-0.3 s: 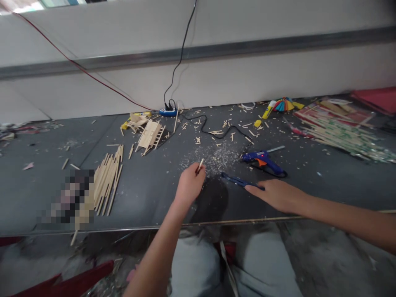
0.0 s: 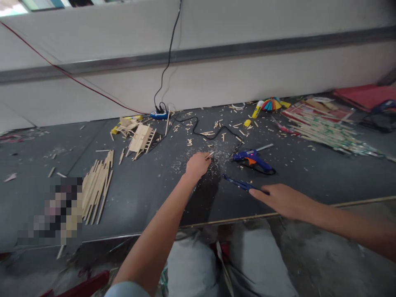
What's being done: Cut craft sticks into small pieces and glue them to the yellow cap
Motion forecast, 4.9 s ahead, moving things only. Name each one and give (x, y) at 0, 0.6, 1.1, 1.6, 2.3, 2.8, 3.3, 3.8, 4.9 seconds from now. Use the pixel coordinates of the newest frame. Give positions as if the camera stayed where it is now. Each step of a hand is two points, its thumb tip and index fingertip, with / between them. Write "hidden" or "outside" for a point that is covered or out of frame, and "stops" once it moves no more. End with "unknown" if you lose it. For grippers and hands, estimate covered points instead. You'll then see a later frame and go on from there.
blue hand cutter: (246, 186) (239, 190) (222, 188) (211, 193) stops
thin wooden craft stick: (209, 157) (189, 172) (183, 187) (189, 196) (193, 195) stops
left hand: (210, 160)/(210, 162) (192, 175)/(191, 178) (182, 189)/(188, 194) (187, 198)/(195, 199) (193, 198)/(199, 206) (196, 198)/(202, 202) (194, 196)/(200, 198) (193, 198)/(200, 199) (195, 200)/(201, 203)
right hand: (251, 190)/(262, 204) (246, 195)/(258, 209) (226, 196)/(237, 207) (214, 200)/(219, 198) (217, 202)/(222, 199) (216, 202)/(225, 203) (216, 203)/(214, 196) (214, 201)/(217, 197) (216, 196)/(222, 197)

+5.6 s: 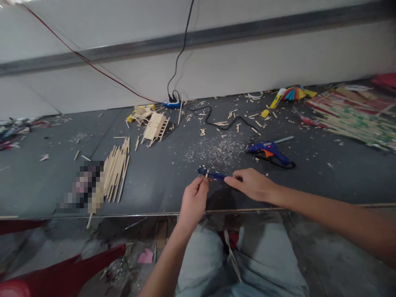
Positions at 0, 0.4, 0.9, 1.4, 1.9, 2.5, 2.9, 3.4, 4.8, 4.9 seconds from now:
blue hand cutter: (221, 177) (223, 177) (231, 174) (227, 177) (226, 176) (231, 161) stops
thin wooden craft stick: (205, 177) (208, 177) (194, 173) (209, 178) (206, 177) (240, 196) (237, 194) (241, 202) (222, 202) (221, 202)
left hand: (207, 180)/(212, 183) (210, 179)/(215, 183) (198, 174)/(201, 179) (212, 180)/(217, 180) (210, 179)/(214, 178) (250, 204)/(250, 195) (248, 201)/(246, 190) (249, 206)/(250, 212) (237, 196)/(234, 194) (235, 197)/(232, 193)
right hand: (225, 179)/(239, 190) (226, 176)/(242, 189) (236, 173)/(250, 183) (232, 182)/(236, 187) (231, 179)/(234, 192) (235, 154)/(227, 176) (229, 155)/(227, 173) (231, 157)/(227, 172) (228, 163)/(227, 178) (227, 163)/(227, 177)

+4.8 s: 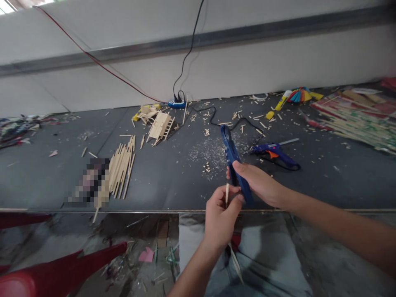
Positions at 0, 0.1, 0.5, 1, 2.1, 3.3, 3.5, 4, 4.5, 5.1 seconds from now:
blue hand cutter: (235, 163) (234, 162) (235, 157) (234, 166) (219, 189) (227, 184) (226, 184) (226, 184) (228, 184) (236, 174)
thin wooden craft stick: (227, 200) (226, 200) (218, 190) (212, 182) (208, 182) hidden hidden (211, 186) (214, 182) (214, 180)
left hand: (242, 195)/(239, 193) (240, 195)/(237, 192) (226, 188)/(227, 188) (220, 180)/(220, 179) (216, 174)/(213, 176) (214, 183)/(218, 192) (215, 185)/(217, 194) (216, 185)/(221, 192) (218, 183)/(223, 189) (216, 181)/(221, 184)
right hand: (233, 162)/(232, 177) (233, 162)/(232, 176) (236, 155)/(232, 171) (238, 160)/(236, 182) (221, 190)/(222, 205) (232, 192)/(233, 184) (230, 192)/(232, 185) (229, 192)/(238, 194) (230, 188)/(242, 195) (238, 179)/(249, 189)

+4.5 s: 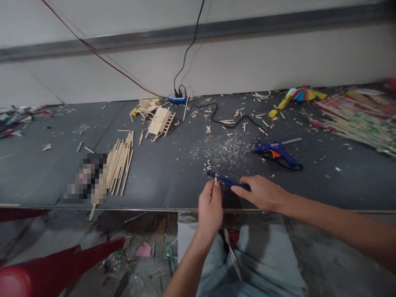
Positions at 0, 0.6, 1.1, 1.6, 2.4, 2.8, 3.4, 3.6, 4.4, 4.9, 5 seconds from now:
blue hand cutter: (229, 182) (237, 172) (237, 183) (236, 185) (234, 186) (233, 186) (233, 184) (233, 183) (231, 181) (234, 186) (235, 187)
thin wooden craft stick: (215, 181) (215, 178) (215, 185) (216, 188) (215, 187) (214, 187) (218, 183) (218, 183) (216, 180) (218, 190) (219, 192)
left hand: (219, 182)/(224, 188) (218, 179)/(222, 183) (219, 184)/(222, 197) (219, 186)/(221, 200) (219, 186)/(224, 194) (219, 187)/(225, 194) (221, 182)/(225, 190) (221, 181)/(225, 190) (217, 180)/(222, 188) (232, 184)/(225, 179) (234, 186)/(226, 183)
right hand: (231, 187)/(243, 194) (240, 178)/(250, 188) (242, 191)/(246, 186) (241, 195)/(248, 191) (240, 194)/(245, 192) (238, 194)/(247, 194) (236, 188)/(249, 198) (236, 187)/(248, 196) (234, 185)/(245, 190) (240, 194)/(250, 195) (242, 195)/(249, 194)

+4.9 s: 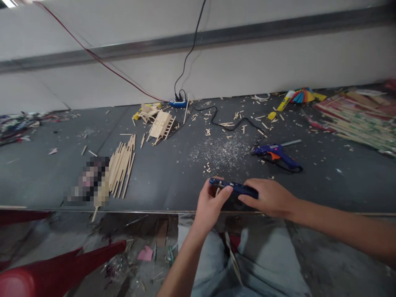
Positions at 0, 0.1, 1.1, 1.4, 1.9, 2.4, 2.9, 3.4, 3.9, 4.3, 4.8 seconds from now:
blue hand cutter: (234, 188) (234, 189) (236, 188) (237, 187) (238, 185) (233, 184) (234, 179) (235, 181) (238, 177) (248, 177) (248, 177)
thin wooden craft stick: (217, 192) (218, 194) (218, 193) (218, 192) (220, 185) (217, 183) (218, 182) (219, 182) (209, 180) (188, 166) (200, 149)
left hand: (231, 186)/(224, 182) (233, 188)/(226, 185) (232, 188)/(225, 183) (229, 194)/(228, 192) (223, 187)/(229, 191) (220, 184)/(224, 188) (222, 183)/(226, 188) (223, 184)/(226, 190) (213, 180)/(218, 186) (192, 168)/(194, 170) (203, 150)/(203, 149)
right hand: (239, 196)/(250, 197) (241, 197)/(249, 197) (242, 197)/(247, 195) (244, 195)/(245, 190) (243, 191)/(254, 196) (239, 186)/(251, 197) (241, 181)/(253, 194) (243, 179)/(257, 195) (245, 175)/(261, 194) (257, 176)/(267, 194) (257, 176)/(270, 193)

